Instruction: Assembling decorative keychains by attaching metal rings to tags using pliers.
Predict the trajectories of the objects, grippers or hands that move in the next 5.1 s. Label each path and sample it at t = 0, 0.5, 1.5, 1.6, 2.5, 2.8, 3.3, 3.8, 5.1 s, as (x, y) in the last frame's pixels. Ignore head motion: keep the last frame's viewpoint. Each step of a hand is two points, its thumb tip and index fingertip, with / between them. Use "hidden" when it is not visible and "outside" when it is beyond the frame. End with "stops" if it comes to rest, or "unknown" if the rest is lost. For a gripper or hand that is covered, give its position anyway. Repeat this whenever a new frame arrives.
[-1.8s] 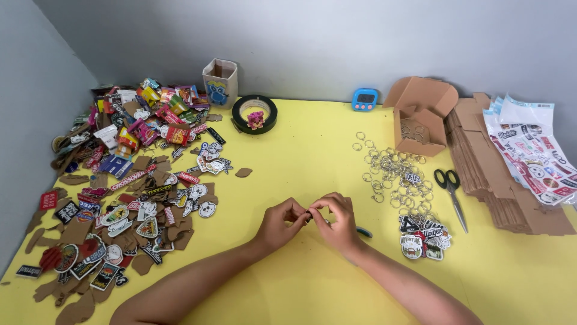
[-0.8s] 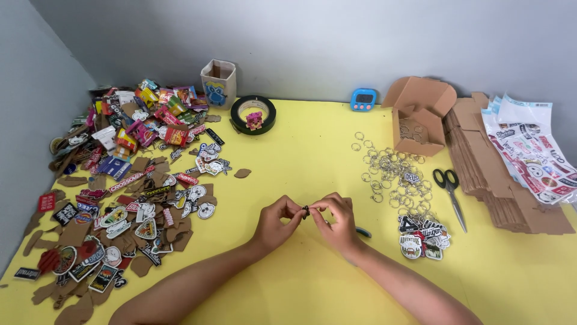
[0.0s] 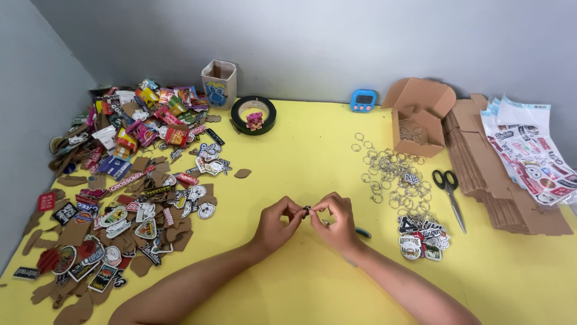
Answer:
left hand: (304, 213)/(300, 213) (303, 213)/(299, 213) (307, 215)/(302, 212) (302, 212)/(298, 211) (296, 201)/(305, 194) (300, 205)/(296, 209) (302, 206)/(297, 209) (303, 207)/(298, 209) (304, 211)/(301, 207)
right hand: (311, 212)/(313, 211) (308, 213)/(310, 213) (326, 206)/(324, 208) (335, 205)/(332, 207) (310, 216)/(310, 216) (313, 211)/(313, 212) stops

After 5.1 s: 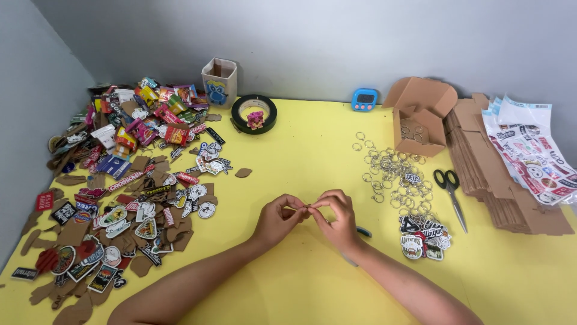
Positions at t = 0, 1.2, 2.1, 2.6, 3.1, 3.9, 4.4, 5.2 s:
right hand: (311, 208)/(314, 209) (313, 207)/(313, 208) (312, 206)/(313, 208) (311, 206)/(313, 208) (307, 212)/(307, 209) (320, 217)/(318, 218) (314, 222)/(313, 221) (317, 215)/(317, 217)

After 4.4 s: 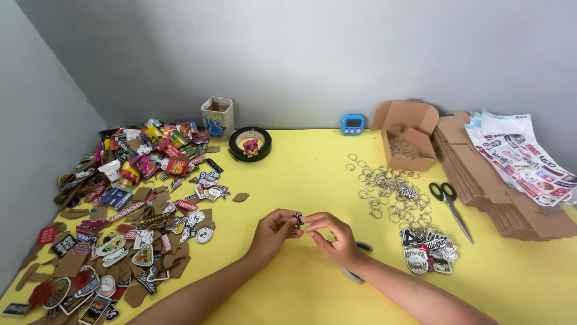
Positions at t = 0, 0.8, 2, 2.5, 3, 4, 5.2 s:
small black-and-white cardboard-backed tag: (298, 220) (303, 224) (305, 236) (302, 226) (303, 227) (304, 231) hidden
metal key ring with short chain: hidden hidden hidden hidden hidden (385, 177) (310, 230)
thin metal needle: hidden hidden hidden (307, 229) (361, 218) (370, 221) (370, 221)
left hand: (297, 219)/(299, 215) (303, 226)/(299, 224) (307, 234)/(303, 232) (301, 228)/(296, 226) (300, 230)/(296, 227) (301, 234)/(298, 231) (309, 243)/(310, 237)
right hand: (309, 231)/(308, 230) (312, 225)/(311, 227) (304, 229)/(306, 229) (306, 231)/(310, 230) (362, 224)/(363, 218) (387, 176)/(388, 174) (311, 227)/(308, 227)

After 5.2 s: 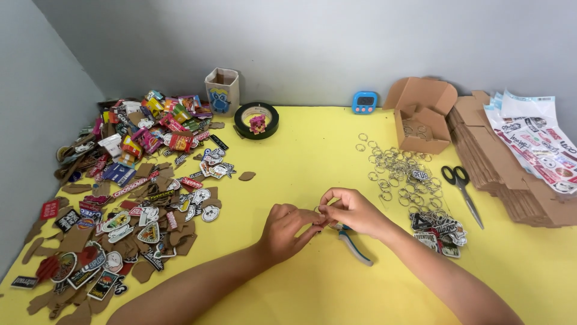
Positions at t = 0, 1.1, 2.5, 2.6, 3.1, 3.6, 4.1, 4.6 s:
metal key ring with short chain: (321, 212) (313, 216) (320, 225) (321, 227) (321, 228) (321, 229) (319, 227) (320, 233)
left hand: (320, 225)/(321, 219) (311, 214)/(304, 199) (323, 227)/(318, 200) (323, 224)/(320, 204) (319, 224)/(324, 235) (319, 225)/(319, 237) (316, 227)/(309, 242) (317, 235)/(311, 244)
right hand: (322, 209)/(319, 209) (345, 249)/(352, 220) (337, 234)/(341, 229) (339, 233)/(342, 228) (338, 235)/(339, 229) (339, 235)/(340, 230) (340, 235)/(340, 231) (347, 231)/(347, 229)

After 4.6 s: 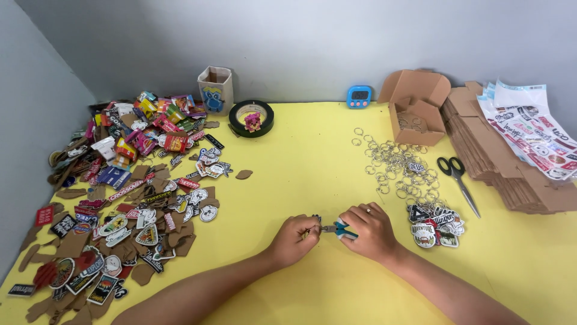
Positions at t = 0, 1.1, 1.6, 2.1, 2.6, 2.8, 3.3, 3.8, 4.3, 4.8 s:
teal-and-grey handled pliers: (343, 230) (352, 216) stops
metal key ring with short chain: (319, 228) (326, 236) (325, 229) (326, 230) (327, 231) (327, 230) (328, 230) (326, 225) (332, 222) (329, 221)
left hand: (316, 230)/(310, 240) (323, 231)/(327, 242) (323, 226)/(314, 227) (328, 232)/(325, 222) (327, 233)/(326, 220) (325, 229)/(326, 217) (327, 229)/(323, 216) (324, 222)/(319, 218) (314, 226)/(311, 213) (320, 229)/(316, 225)
right hand: (345, 225)/(345, 223) (330, 233)/(329, 225) (332, 231)/(332, 228) (329, 228)/(327, 227) (329, 233)/(329, 228) (329, 232)/(328, 225) (330, 230)/(329, 228) (329, 227)/(330, 225) (333, 222)/(331, 222) (331, 222)/(330, 220)

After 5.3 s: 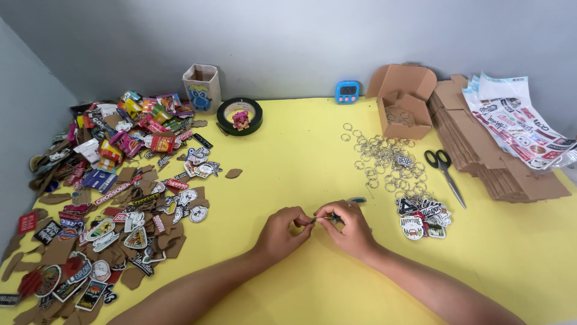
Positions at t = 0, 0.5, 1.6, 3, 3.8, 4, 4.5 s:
small black-and-white cardboard-backed tag: (309, 222) (309, 223) (311, 224) (312, 231) stops
metal key ring with short chain: (316, 219) (315, 220) (315, 225) (317, 234) stops
left hand: (311, 229)/(308, 225) (310, 228)/(306, 227) (309, 227)/(309, 229) (309, 232)/(312, 235) (312, 232)/(313, 233) (311, 234)/(311, 238) (313, 233)/(314, 233)
right hand: (318, 220)/(320, 217) (319, 220)/(320, 217) (318, 220)/(319, 220) (317, 228)/(321, 224) stops

